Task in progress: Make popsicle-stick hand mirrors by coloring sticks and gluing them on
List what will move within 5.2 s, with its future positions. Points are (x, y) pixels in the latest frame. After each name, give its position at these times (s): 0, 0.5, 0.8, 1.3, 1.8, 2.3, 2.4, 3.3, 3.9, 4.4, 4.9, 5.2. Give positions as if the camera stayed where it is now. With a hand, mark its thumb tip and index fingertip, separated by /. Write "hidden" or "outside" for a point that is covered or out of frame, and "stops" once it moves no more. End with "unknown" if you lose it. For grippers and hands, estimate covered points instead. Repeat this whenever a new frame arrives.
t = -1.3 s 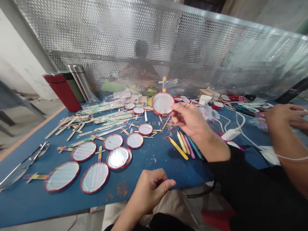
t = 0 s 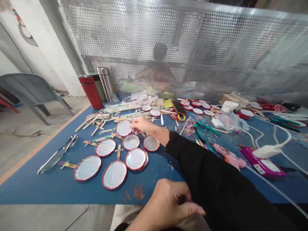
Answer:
red-rimmed hand mirror with colored stick handle: (124, 128) (116, 133) (114, 138) stops
left hand: (211, 213)/(186, 210) (212, 212)/(186, 210) (211, 213)/(186, 208) (205, 208)/(183, 208) (162, 168)/(155, 185) (183, 185)/(163, 194) (183, 187)/(163, 195) (179, 187)/(161, 194) (180, 187)/(162, 194) stops
right hand: (127, 126)/(129, 128) (123, 132)/(126, 135) (121, 135)/(124, 138) (155, 127)/(157, 130) (216, 109)/(223, 123) (204, 179)/(206, 197) (205, 178)/(208, 196) (206, 178)/(208, 197) (193, 171)/(199, 177) (170, 137)/(170, 133) (172, 136)/(172, 133) (174, 135)/(174, 133)

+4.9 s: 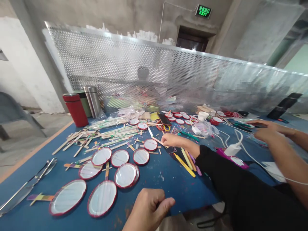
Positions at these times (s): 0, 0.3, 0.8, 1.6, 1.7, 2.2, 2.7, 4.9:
plain wooden popsicle stick: (158, 141) (159, 139) (153, 170) (175, 201) (175, 200) (176, 202) (178, 206) (167, 188)
round red-rimmed mirror without handle: (126, 175) (126, 175) (126, 175) (126, 175) (126, 175) (130, 175) (132, 175) (170, 135)
left hand: (172, 197)/(155, 210) (171, 196)/(156, 209) (152, 174)/(151, 171) (173, 207)/(166, 223) (173, 208)/(166, 223) (174, 210)/(166, 223) (175, 214)/(167, 226) (166, 190)/(164, 208)
right hand: (160, 147)/(160, 144) (162, 145)/(162, 144) (158, 176)/(158, 177) (136, 181)/(132, 173) (137, 182)/(134, 177) (141, 177)/(139, 178) (139, 182)/(142, 186) (167, 139)/(166, 134)

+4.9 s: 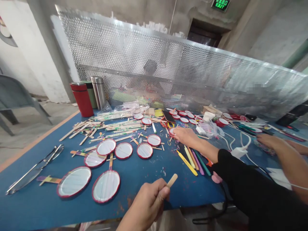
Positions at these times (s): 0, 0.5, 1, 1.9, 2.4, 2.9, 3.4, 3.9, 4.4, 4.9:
plain wooden popsicle stick: (170, 183) (172, 185) (173, 186) (173, 186) (175, 189) (181, 203) (178, 196) (159, 165) (151, 160) (152, 160)
red-rimmed hand mirror with colored stick handle: (154, 140) (152, 140) (151, 140) (149, 138) (139, 150) (134, 170) stops
left hand: (170, 185)/(166, 201) (171, 188)/(162, 202) (172, 189)/(163, 204) (173, 189)/(163, 205) (173, 192)/(163, 208) (178, 206)/(171, 218) (176, 197)/(167, 214) (159, 171)/(160, 175) (155, 167)/(152, 169) (155, 169)/(153, 170)
right hand: (171, 136)/(170, 131) (155, 148)/(154, 138) (152, 146)/(150, 133) (147, 143)/(148, 130) (138, 160)/(136, 139) (130, 185)/(133, 157) (138, 166)/(142, 154) (189, 165)/(193, 168) (171, 153)/(170, 152) (159, 144)/(160, 139)

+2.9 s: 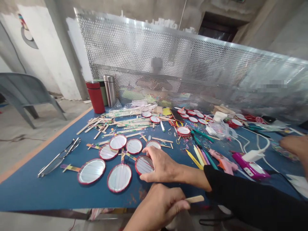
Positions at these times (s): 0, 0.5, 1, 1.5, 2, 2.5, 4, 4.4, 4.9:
plain wooden popsicle stick: (193, 200) (189, 194) (169, 162) (161, 157) (163, 157) (162, 157) (156, 156) (161, 159) (161, 160)
wooden stick with small crosspiece: (162, 141) (162, 141) (162, 141) (162, 141) (165, 136) (168, 138) stops
left hand: (190, 202)/(182, 214) (187, 194)/(178, 210) (170, 168)/(170, 172) (166, 164)/(163, 166) (166, 166)/(163, 167) (167, 165)/(162, 168) (161, 164)/(160, 171) (164, 167)/(162, 174) (164, 167)/(162, 174)
right hand: (141, 179)/(143, 153) (149, 162)/(152, 151) (199, 165)/(203, 168) (180, 151)/(179, 151) (168, 142)/(169, 138) (181, 161)/(181, 167) (185, 190)/(178, 189) (174, 180)/(172, 171) (176, 172)/(173, 176)

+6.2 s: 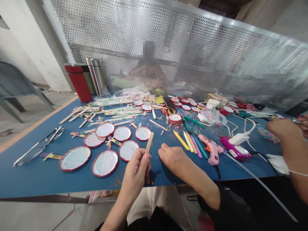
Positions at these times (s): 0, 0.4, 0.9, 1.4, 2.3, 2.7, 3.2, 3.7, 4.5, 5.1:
plain wooden popsicle stick: (149, 145) (149, 145) (150, 145) (153, 147) (166, 155) (166, 159) (166, 158) (164, 155) (160, 154) (161, 158)
purple marker: (196, 146) (196, 146) (196, 146) (196, 146) (196, 146) (196, 146) (196, 146) (196, 146) (198, 137) (184, 150)
left hand: (148, 153)/(149, 158) (148, 152)/(149, 158) (149, 153)/(150, 158) (153, 155)/(152, 160) (163, 163)/(162, 166) (162, 161)/(161, 168) (163, 166)/(160, 173) (161, 165)/(157, 174) (159, 162)/(160, 168) (159, 161)/(160, 167)
right hand: (163, 151)/(162, 157) (171, 145)/(169, 149) (163, 149)/(161, 152) (203, 174)/(202, 179) (214, 205)/(207, 213) (177, 154)/(170, 149) (170, 144)/(167, 151) (205, 135)/(201, 137) (197, 141)/(199, 131) (181, 149)/(186, 139)

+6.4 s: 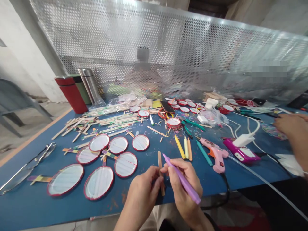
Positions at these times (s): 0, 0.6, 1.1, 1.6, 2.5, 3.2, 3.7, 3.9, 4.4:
right hand: (172, 167)/(170, 164) (166, 168)/(165, 166) (168, 168)/(167, 165) (167, 168)/(166, 165) (167, 168)/(166, 165) (167, 168)/(165, 164) (169, 166)/(168, 165) (169, 168)/(169, 165) (169, 169)/(168, 165)

